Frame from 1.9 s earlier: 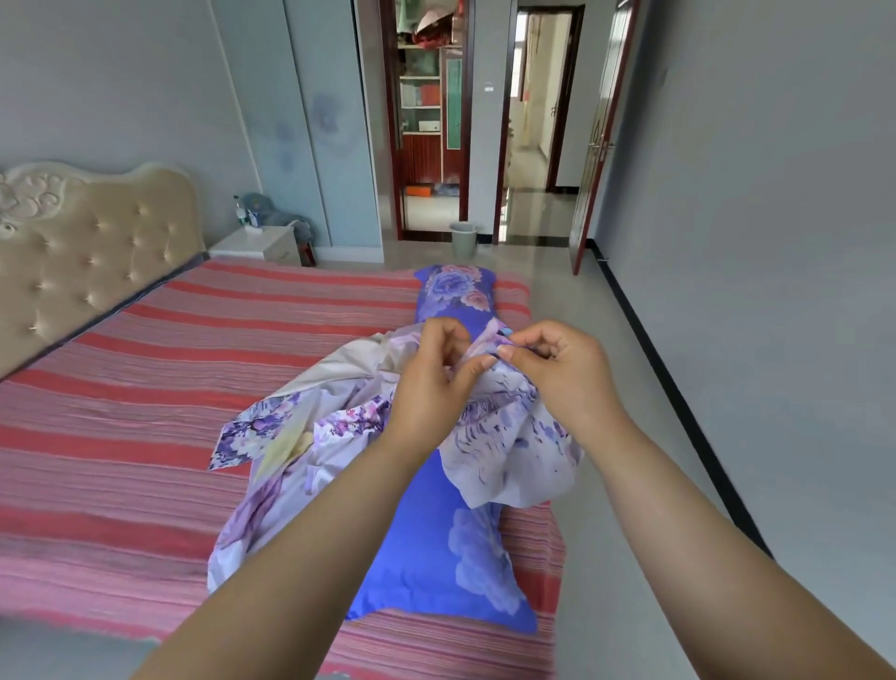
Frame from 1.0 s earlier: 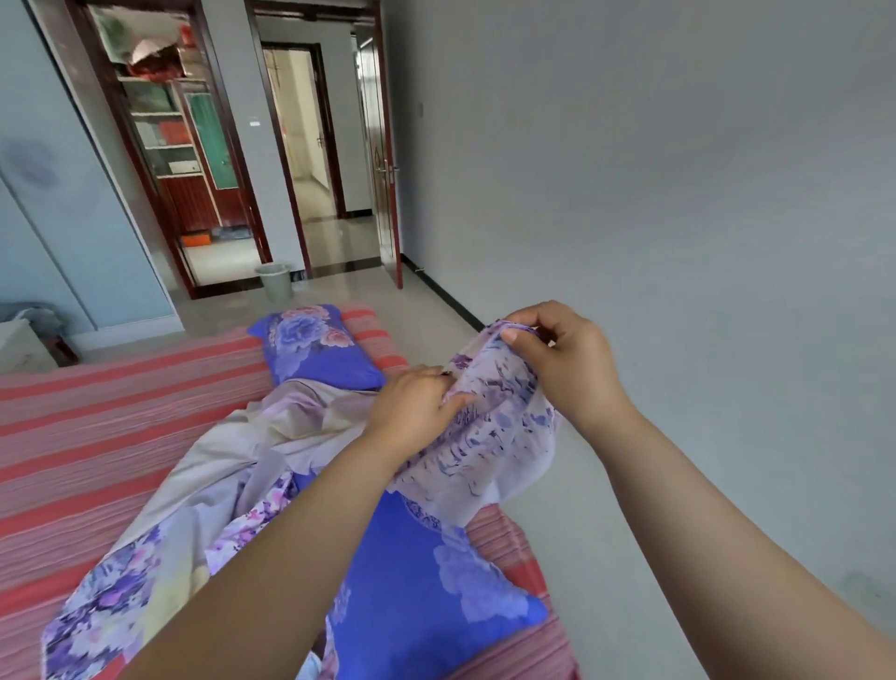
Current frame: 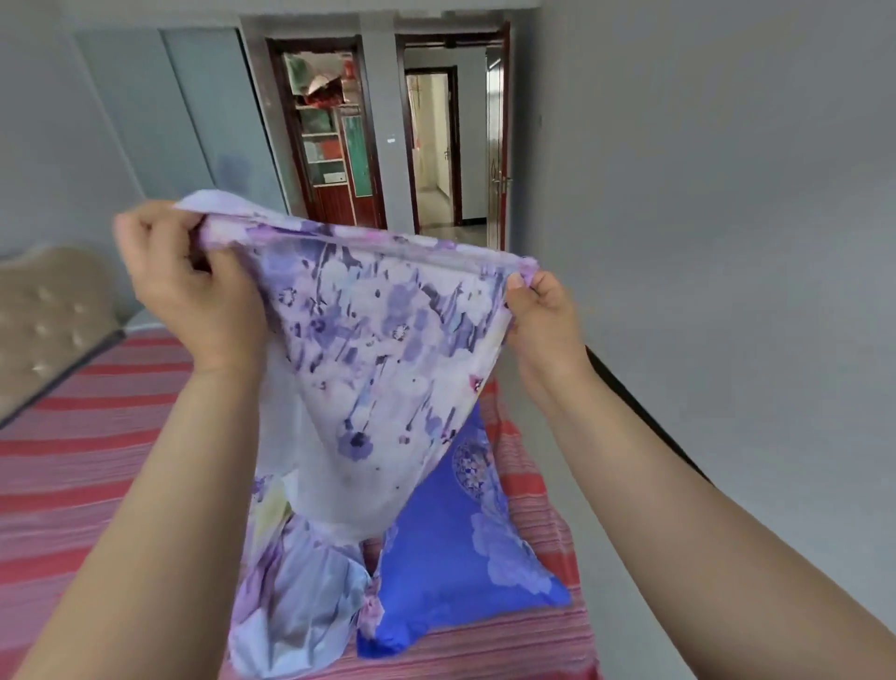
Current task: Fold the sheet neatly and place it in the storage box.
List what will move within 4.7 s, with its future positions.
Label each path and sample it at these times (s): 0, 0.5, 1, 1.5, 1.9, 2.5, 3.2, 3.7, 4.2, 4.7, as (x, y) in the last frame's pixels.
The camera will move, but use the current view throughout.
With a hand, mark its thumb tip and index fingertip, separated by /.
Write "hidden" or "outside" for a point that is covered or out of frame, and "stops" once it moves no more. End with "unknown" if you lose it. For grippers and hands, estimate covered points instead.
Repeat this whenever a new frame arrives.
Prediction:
white and purple floral sheet: (357, 386) (366, 500) (288, 544) (217, 536) (226, 507) (254, 513) (113, 599) (160, 620) (198, 644) (143, 647)
left hand: (214, 262)/(221, 237) (325, 472)/(311, 501) (287, 494)/(256, 515) (304, 533)/(289, 542) (294, 528)/(298, 530) (133, 368)/(144, 363) (214, 554)/(236, 529) (167, 514)/(160, 544) (151, 577)/(169, 570) outside
right hand: (513, 278)/(512, 293) (475, 316)/(475, 324) (434, 399)/(451, 413) (313, 530)/(312, 528) (226, 496)/(247, 485) (422, 474)/(436, 479) (185, 473)/(175, 467) (141, 492)/(142, 478) (205, 516)/(201, 511) (186, 412)/(177, 416)

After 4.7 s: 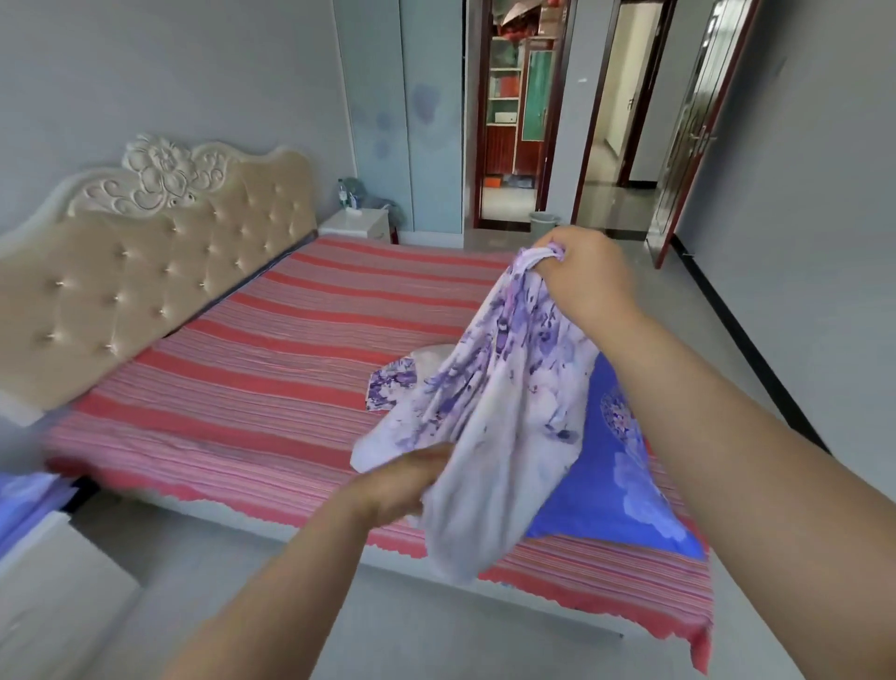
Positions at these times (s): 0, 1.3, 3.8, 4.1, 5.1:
white and purple floral sheet: (483, 407) (455, 429) (475, 332) (470, 346) (401, 323)
left hand: (465, 450)/(477, 458) (498, 369)/(491, 382) (367, 345)/(361, 349) (378, 316)/(382, 314) (386, 314)/(390, 309)
right hand: (539, 256)/(527, 259) (542, 324)/(540, 330) (612, 208)/(602, 210) (593, 271)/(586, 267) (437, 285)/(446, 288)

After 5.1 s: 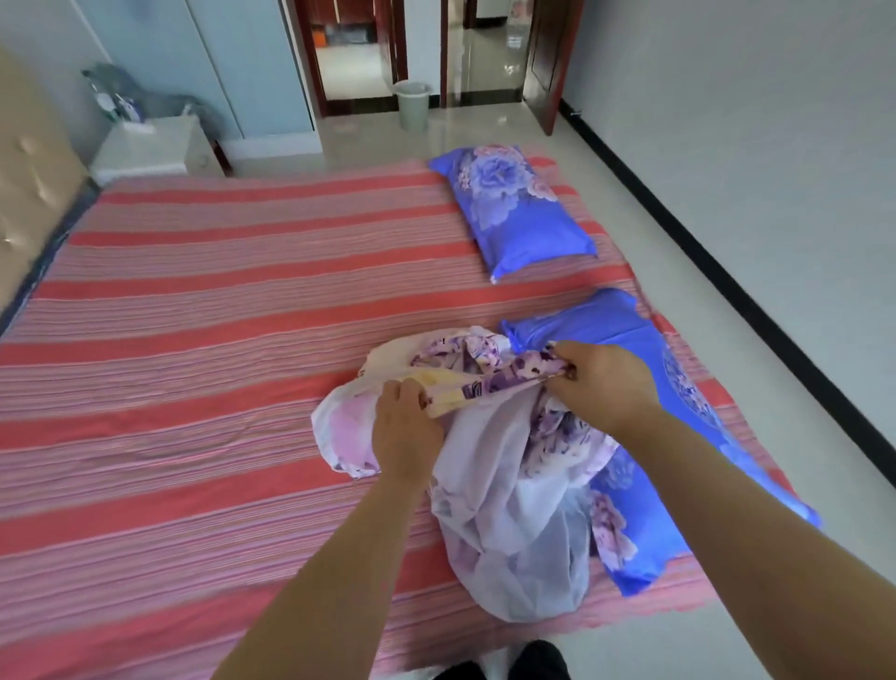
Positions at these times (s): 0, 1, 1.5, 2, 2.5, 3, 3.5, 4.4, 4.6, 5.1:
white and purple floral sheet: (483, 449) (582, 320) (585, 345) (602, 383) (532, 388) (518, 393) (509, 353) (418, 380) (416, 447) (460, 568)
left hand: (422, 420)/(423, 405) (457, 230)/(445, 230) (479, 291)/(482, 307) (606, 249)/(592, 273) (496, 370)/(486, 375) (499, 346)/(480, 327) (389, 152)/(396, 143) (300, 230)/(288, 229) (298, 333)/(295, 332) (430, 548)/(444, 564)
right hand: (550, 370)/(551, 360) (787, 153)/(787, 150) (726, 201)/(729, 195) (585, 319)/(576, 237) (582, 257)/(598, 254) (642, 266)/(675, 258) (662, 293)/(673, 278) (665, 298)/(661, 272) (568, 374)/(570, 360) (594, 519)/(635, 510)

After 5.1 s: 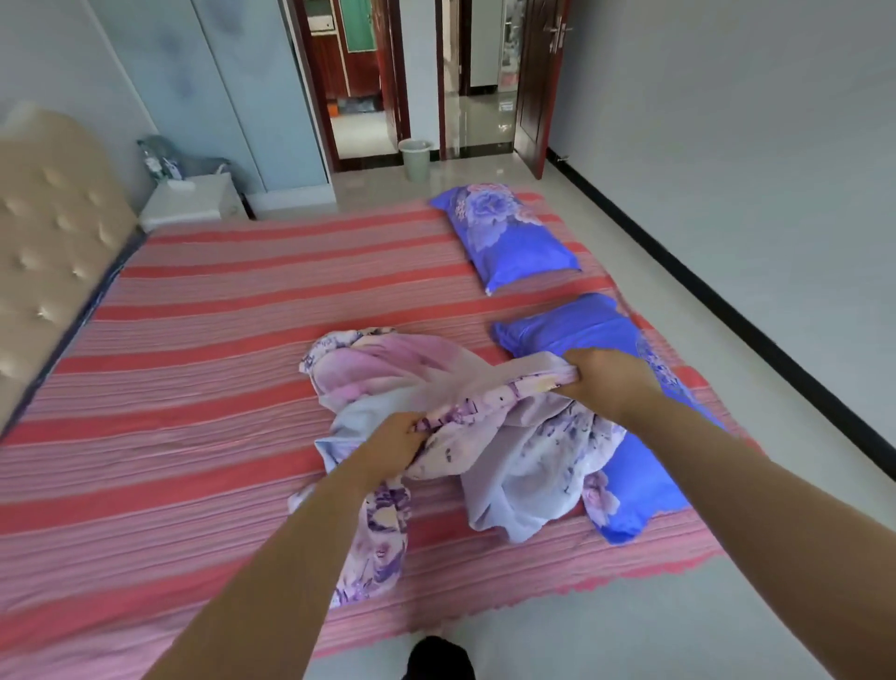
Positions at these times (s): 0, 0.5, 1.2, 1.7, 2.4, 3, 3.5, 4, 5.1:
white and purple floral sheet: (448, 435) (462, 488) (527, 499) (520, 509) (481, 498) (438, 493) (466, 529) (443, 550) outside
left hand: (427, 426)/(437, 435) (506, 444)/(488, 405) (623, 410)/(620, 408) (607, 410)/(612, 407) (441, 491)/(424, 447) (333, 562)/(318, 556) (433, 429)/(442, 408) (375, 409)/(375, 422) outside
right hand: (542, 391)/(572, 385) (618, 453)/(582, 436) (704, 407)/(672, 379) (646, 428)/(638, 414) (647, 387)/(627, 367) (649, 295)/(632, 283) (542, 368)/(569, 365) (555, 383)/(575, 375) outside

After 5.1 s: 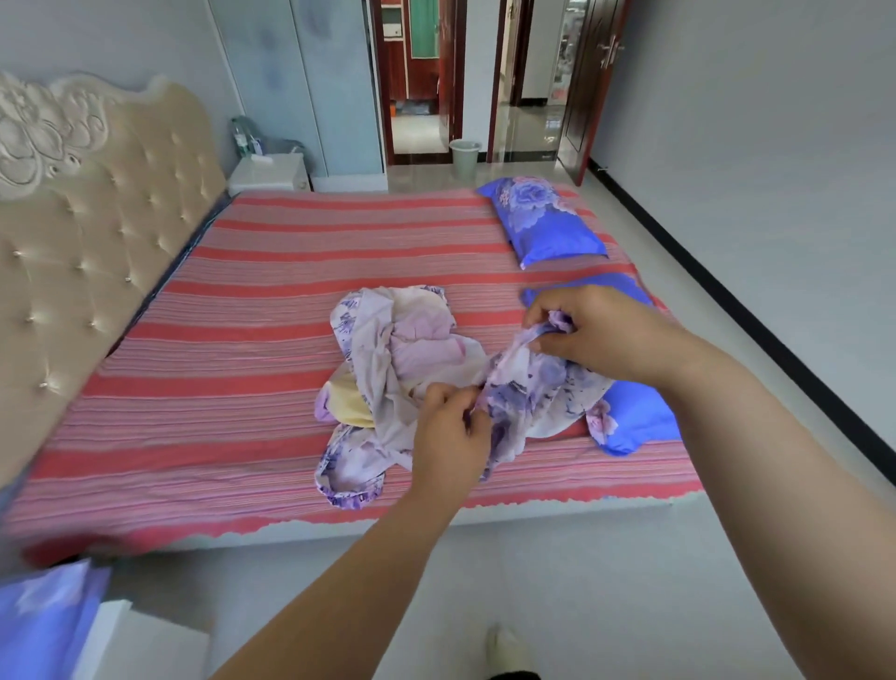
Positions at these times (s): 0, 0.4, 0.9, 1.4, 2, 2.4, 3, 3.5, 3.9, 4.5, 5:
white and purple floral sheet: (427, 379) (438, 409) (498, 427) (533, 418) (635, 420) (782, 405) (673, 506) (551, 464) (529, 462) stops
left hand: (478, 406)/(482, 420) (538, 415)/(529, 419) (584, 450)/(573, 441) (538, 438)/(523, 446) (547, 306)/(531, 342) (548, 291)/(540, 326) (730, 415)/(711, 438) (657, 513)/(663, 528) (602, 510)/(577, 510) (595, 479)/(583, 481) (602, 492)/(585, 485)
right hand: (529, 338)/(528, 328) (566, 380)/(549, 381) (625, 417)/(609, 418) (699, 411)/(690, 409) (786, 386)/(799, 373) outside outside (647, 537)/(658, 521) (633, 499)/(650, 507) (652, 470)/(666, 485) (653, 465)/(667, 480)

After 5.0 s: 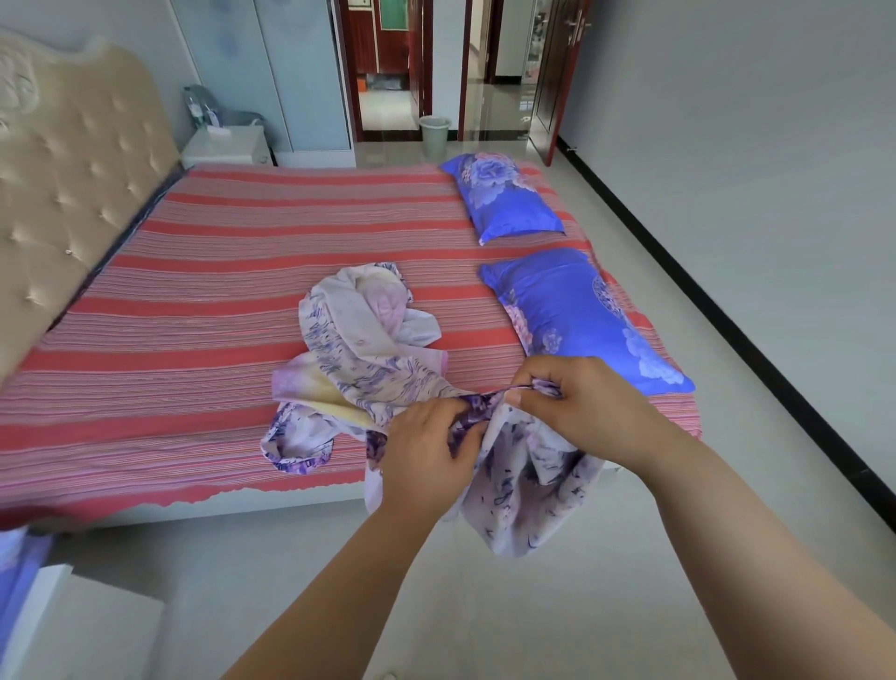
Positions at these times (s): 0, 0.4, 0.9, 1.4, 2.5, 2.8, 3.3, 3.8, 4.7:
white and purple floral sheet: (406, 393) (388, 400) (442, 414) (476, 412) (473, 403) (474, 406) (621, 409) (669, 455) (506, 442)
left hand: (476, 422)/(466, 419) (468, 413)/(459, 419) (428, 405)/(421, 382) (459, 384)/(461, 379) (430, 393)/(435, 380) (402, 354)/(408, 357) (653, 294)/(678, 271) (660, 381)/(650, 381) (543, 369)/(537, 370)
right hand: (505, 389)/(514, 401) (495, 390)/(507, 397) (524, 376)/(529, 385) (569, 359)/(578, 370) (600, 345)/(606, 356) (633, 335)/(645, 345) outside outside (559, 384)/(593, 405)

